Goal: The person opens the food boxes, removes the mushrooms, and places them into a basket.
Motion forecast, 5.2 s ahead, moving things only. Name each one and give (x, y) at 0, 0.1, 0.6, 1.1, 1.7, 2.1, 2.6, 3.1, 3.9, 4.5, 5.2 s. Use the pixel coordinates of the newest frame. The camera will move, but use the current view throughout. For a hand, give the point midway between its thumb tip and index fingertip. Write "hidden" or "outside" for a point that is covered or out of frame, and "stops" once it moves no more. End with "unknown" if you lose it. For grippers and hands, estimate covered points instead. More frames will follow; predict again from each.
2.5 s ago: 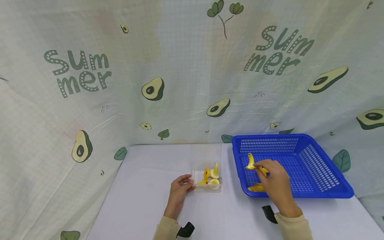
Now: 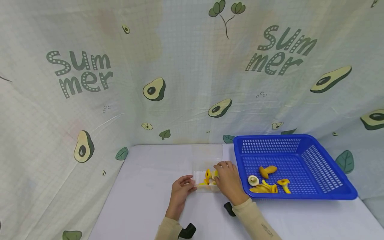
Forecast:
yellow toy mushroom with white cupped cap: (215, 174) (215, 175) (215, 177) (215, 176) (231, 167) (248, 166) (251, 179) stops
right hand: (216, 175) (217, 174) (219, 176) (219, 179) (237, 175) (255, 171) (260, 168) (240, 175) (216, 179) (212, 176) (210, 177)

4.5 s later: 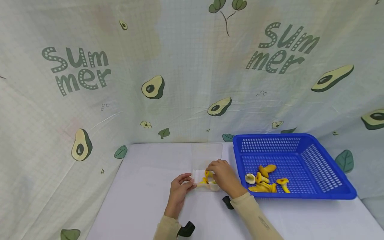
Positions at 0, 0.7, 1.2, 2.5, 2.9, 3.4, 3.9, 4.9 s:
yellow toy chanterelle mushroom: (209, 174) (208, 174) (208, 175) (207, 173) (206, 171) (206, 172) (207, 170) (243, 164)
right hand: (211, 175) (209, 176) (209, 175) (207, 173) (206, 171) (205, 169) (206, 168) (247, 162)

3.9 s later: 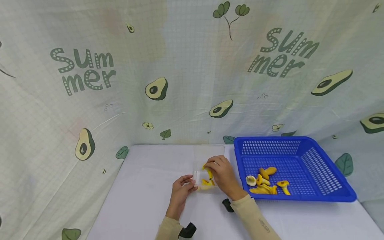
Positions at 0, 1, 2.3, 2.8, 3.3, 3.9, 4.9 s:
yellow toy chanterelle mushroom: (208, 171) (244, 165) (268, 182) stops
yellow toy mushroom with pale cap: (210, 184) (210, 184) (210, 184) (210, 184) (211, 184) (211, 181) (229, 174)
right hand: (207, 169) (248, 163) (215, 180) (212, 181) (212, 184) (214, 179) (234, 172)

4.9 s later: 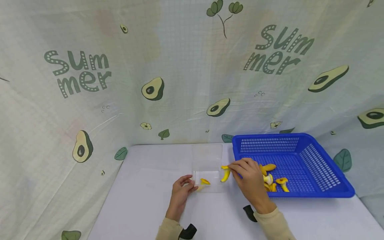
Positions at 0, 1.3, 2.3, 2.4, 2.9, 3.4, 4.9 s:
yellow toy mushroom with pale cap: (226, 173) (265, 174) (278, 179) (278, 180) (282, 182) stops
right hand: (232, 170) (275, 172) (269, 173) (258, 177) (217, 184) (206, 182) (207, 185)

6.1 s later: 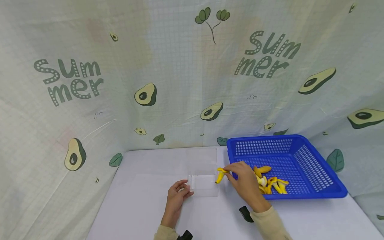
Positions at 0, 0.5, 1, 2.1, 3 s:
yellow toy chanterelle mushroom: (221, 175) (233, 171) (239, 171) (256, 170) (269, 175)
right hand: (226, 174) (240, 171) (246, 172) (264, 171) (276, 166)

